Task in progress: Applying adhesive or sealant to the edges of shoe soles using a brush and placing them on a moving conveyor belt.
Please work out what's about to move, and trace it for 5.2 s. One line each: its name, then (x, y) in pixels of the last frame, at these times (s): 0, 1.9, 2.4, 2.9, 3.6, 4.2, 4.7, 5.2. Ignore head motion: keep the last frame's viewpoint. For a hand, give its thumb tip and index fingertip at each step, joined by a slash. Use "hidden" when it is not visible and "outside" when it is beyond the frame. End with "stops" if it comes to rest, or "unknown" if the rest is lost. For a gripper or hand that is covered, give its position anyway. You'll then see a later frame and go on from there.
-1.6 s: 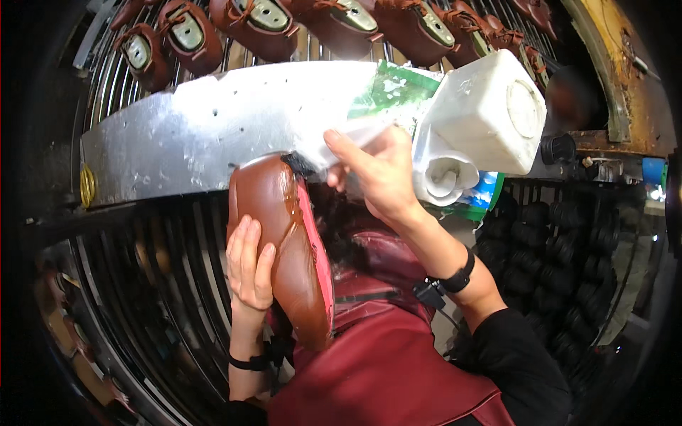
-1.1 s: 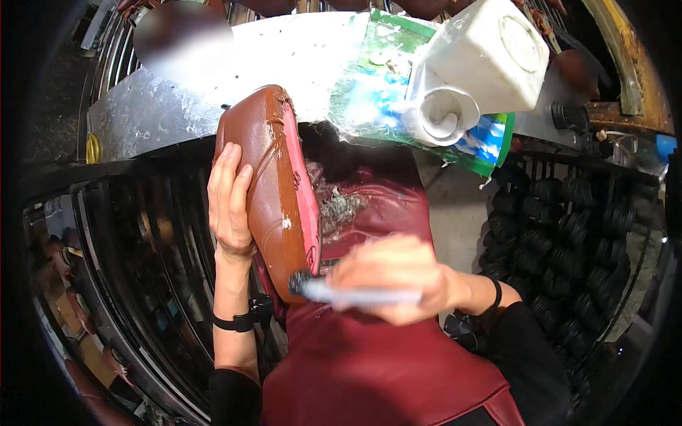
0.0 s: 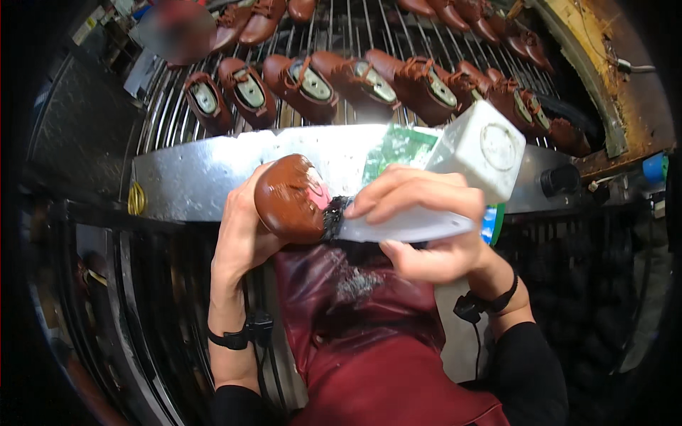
white glue brush with black bristles: (396, 224) (402, 324) (415, 316) (372, 189) (400, 224) (416, 244) (463, 234) (447, 224)
brown leather shoe with pink underside: (292, 199) (309, 254) (303, 248) (308, 244) (176, 112) (199, 111) stops
left hand: (293, 222)/(284, 169) (279, 248)/(293, 231) (274, 248)/(293, 228) (291, 250)/(297, 229) (171, 93)/(158, 95) unknown
right hand: (390, 242)/(378, 218) (390, 327)/(391, 318) (411, 331)/(398, 316) (380, 172)/(372, 182) (414, 210)/(403, 220) (431, 227)/(421, 234) (466, 233)/(465, 224) (440, 218)/(440, 218)

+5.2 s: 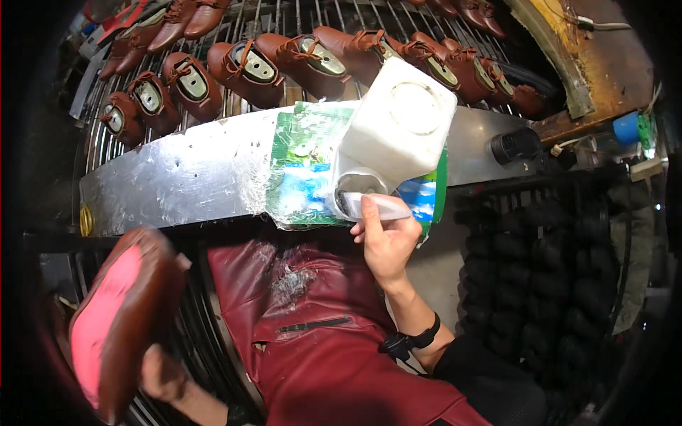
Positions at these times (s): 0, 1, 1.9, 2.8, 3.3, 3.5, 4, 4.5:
white glue brush with black bristles: (373, 207) (264, 210) (309, 338) (312, 192) (367, 208) (350, 199) (298, 302) (302, 341)
brown leather shoe with pink underside: (126, 319) (226, 269) (239, 270) (180, 146) (242, 260) (253, 269) (239, 271) (219, 264)
left hand: (190, 289)/(150, 278) (222, 274)/(214, 266) (231, 255)/(205, 225) (187, 202)/(162, 151) (218, 293)/(206, 254) (223, 307)/(207, 264) (199, 288)/(214, 247) (178, 263)/(193, 240)
right hand: (364, 201)/(365, 201) (259, 205)/(260, 210) (302, 352)/(294, 333) (299, 206)/(299, 195) (374, 198)/(366, 202) (375, 179)/(359, 187) (297, 301)/(295, 302) (291, 350)/(289, 338)

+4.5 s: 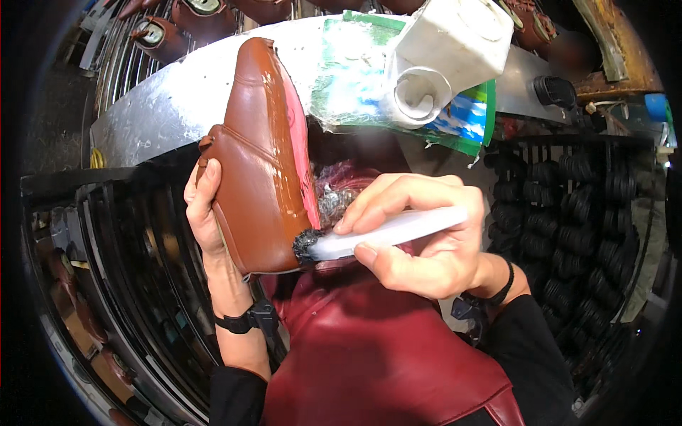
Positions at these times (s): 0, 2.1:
white glue brush with black bristles: (378, 233) (426, 90)
brown leather shoe with pink underside: (261, 165) outside
left hand: (211, 161)/(232, 138) outside
right hand: (361, 247)/(360, 230) (432, 112)/(437, 80)

